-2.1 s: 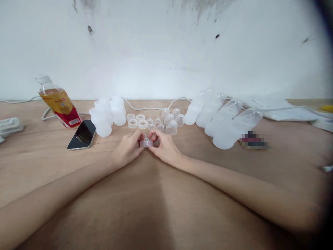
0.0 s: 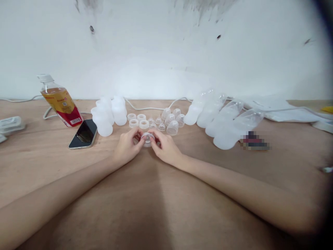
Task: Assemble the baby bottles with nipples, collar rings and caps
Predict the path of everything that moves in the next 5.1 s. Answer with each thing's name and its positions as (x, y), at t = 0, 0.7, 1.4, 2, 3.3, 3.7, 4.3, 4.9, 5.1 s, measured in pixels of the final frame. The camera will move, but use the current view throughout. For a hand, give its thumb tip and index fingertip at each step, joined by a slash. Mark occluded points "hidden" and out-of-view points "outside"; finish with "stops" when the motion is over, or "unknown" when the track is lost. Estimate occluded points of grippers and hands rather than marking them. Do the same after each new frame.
frosted baby bottle body: (102, 122) (102, 122) (102, 122) (102, 122) (102, 122) (103, 120) (134, 134) (137, 135) (138, 138)
translucent collar ring: (147, 138) (148, 138) (146, 136) (148, 138) (149, 136) (151, 136) (158, 136) (159, 134) (161, 134)
clear silicone nipple: (147, 143) (148, 145) (146, 139) (148, 143) (152, 131) (155, 132) (161, 134) (162, 134) (166, 134)
left hand: (145, 137)/(144, 139) (146, 139)/(144, 141) (145, 135)/(144, 135) (145, 137)/(145, 136) (115, 117)/(89, 97) (114, 128)/(101, 116) (136, 144)/(134, 129) (137, 142)/(136, 130) (138, 146)/(139, 132)
right hand: (151, 140)/(146, 136) (152, 141)/(147, 138) (150, 139)/(147, 133) (151, 139)/(145, 135) (151, 134)/(152, 122) (154, 134)/(155, 122) (160, 134)/(158, 129) (159, 138)/(159, 128) (158, 142)/(160, 127)

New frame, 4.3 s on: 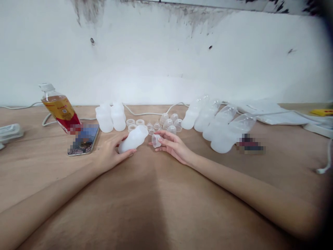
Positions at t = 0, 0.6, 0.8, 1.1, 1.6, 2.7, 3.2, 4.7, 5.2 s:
frosted baby bottle body: (133, 140) (136, 140) (137, 144) (137, 147) (137, 149) (137, 148) (138, 151) (130, 137) (130, 137)
translucent collar ring: (156, 141) (158, 139) (159, 140) (157, 145) (155, 147) (154, 146) (155, 149) (145, 131) (145, 132)
clear silicone nipple: (159, 140) (161, 139) (164, 139) (162, 144) (162, 147) (162, 146) (163, 148) (151, 129) (151, 130)
clear dome cap: (171, 130) (171, 130) (171, 130) (171, 130) (171, 130) (171, 130) (171, 130) (169, 137) (164, 135)
left hand: (135, 150)/(133, 135) (136, 148)/(135, 136) (137, 151)/(138, 138) (137, 154)/(140, 141) (138, 155)/(140, 142) (137, 155)/(140, 141) (138, 158)/(141, 143) (132, 144)/(128, 133) (131, 142)/(128, 133)
right hand: (159, 139)/(156, 134) (157, 143)/(158, 133) (157, 147)/(158, 133) (155, 154)/(153, 140) (153, 146)/(153, 144) (153, 146)/(155, 146) (154, 146)/(155, 150) (164, 140)/(165, 135) (168, 128)/(166, 131)

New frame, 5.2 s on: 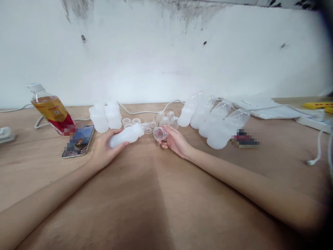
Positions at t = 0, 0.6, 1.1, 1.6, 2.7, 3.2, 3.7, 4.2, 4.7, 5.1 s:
frosted baby bottle body: (125, 137) (126, 138) (130, 143) (131, 146) (191, 125) (193, 122) stops
translucent collar ring: (140, 131) (141, 132) (146, 139) (147, 141) (196, 110) (200, 109) (198, 110) stops
clear silicone nipple: (146, 128) (146, 130) (152, 137) (153, 139) (200, 104) (204, 103) (202, 104) stops
clear dome cap: (160, 133) (159, 131) (155, 136) (156, 139) (202, 103) (205, 102) (203, 102) stops
left hand: (127, 142)/(124, 133) (128, 143)/(125, 134) (133, 149)/(131, 136) (134, 153)/(133, 139) (134, 152)/(133, 134) (134, 153)/(133, 137) (135, 154)/(138, 139) (138, 174)/(146, 148) stops
right hand: (163, 126)/(161, 130) (164, 128)/(161, 127) (154, 145)/(152, 131) (153, 148)/(149, 133) (190, 111)/(197, 105) (195, 110)/(202, 105) (183, 111)/(187, 98) (148, 168)/(141, 147) unknown

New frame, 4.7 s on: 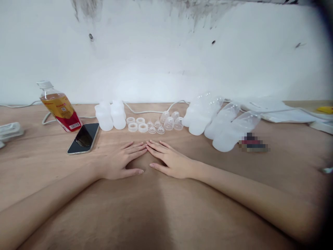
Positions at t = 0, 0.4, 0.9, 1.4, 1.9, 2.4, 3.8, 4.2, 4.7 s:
translucent collar ring: (143, 128) (143, 128) (143, 128) (144, 132) (141, 137) (138, 133) (145, 138) (146, 139) (148, 141)
clear silicone nipple: (152, 129) (152, 129) (152, 129) (151, 130) (149, 139) (156, 133) (150, 134) (146, 138) (148, 141)
left hand: (142, 173)/(150, 148) (142, 173)/(150, 148) (145, 149)/(146, 133) (145, 142)/(149, 132) (142, 141)/(142, 135) (140, 140)/(139, 127) (147, 146)/(144, 133) (148, 147)/(146, 135) (149, 150)/(148, 136)

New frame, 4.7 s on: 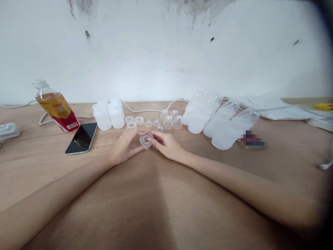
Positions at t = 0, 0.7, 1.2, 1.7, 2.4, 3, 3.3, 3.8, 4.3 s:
left hand: (148, 149)/(147, 135) (144, 145)/(143, 143) (144, 145)/(143, 142) (146, 141)/(147, 136) (145, 141)/(145, 139) (146, 143)/(145, 138) (144, 144)/(145, 140) (147, 145)/(149, 141) (145, 145)/(149, 139)
right hand: (149, 139)/(145, 136) (150, 145)/(145, 140) (150, 147)/(144, 140) (150, 141)/(144, 134) (151, 141)/(145, 137) (152, 144)/(144, 137) (152, 145)/(144, 138) (153, 143)/(148, 140) (152, 141)/(148, 138)

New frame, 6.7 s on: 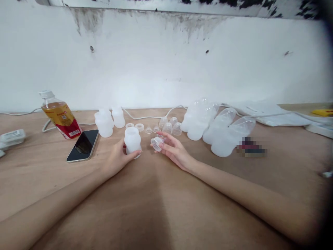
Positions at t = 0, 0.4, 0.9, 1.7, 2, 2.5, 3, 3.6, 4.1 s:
translucent collar ring: (157, 144) (156, 143) (156, 142) (156, 150) stops
clear silicone nipple: (160, 141) (159, 141) (162, 140) (163, 150) stops
frosted baby bottle body: (133, 142) (136, 140) (140, 146) (138, 153) (140, 156) (139, 152) (140, 153) stops
left hand: (141, 149)/(135, 140) (141, 150)/(138, 136) (142, 155)/(138, 140) (141, 158)/(142, 146) (143, 164)/(145, 148) (142, 161)/(143, 144) stops
right hand: (159, 143)/(157, 134) (159, 141)/(159, 137) (157, 148)/(157, 134) (158, 158)/(153, 152) (155, 156)/(154, 149) (157, 157)/(153, 145) (156, 159)/(153, 144) (156, 149)/(156, 153) (154, 154)/(153, 149)

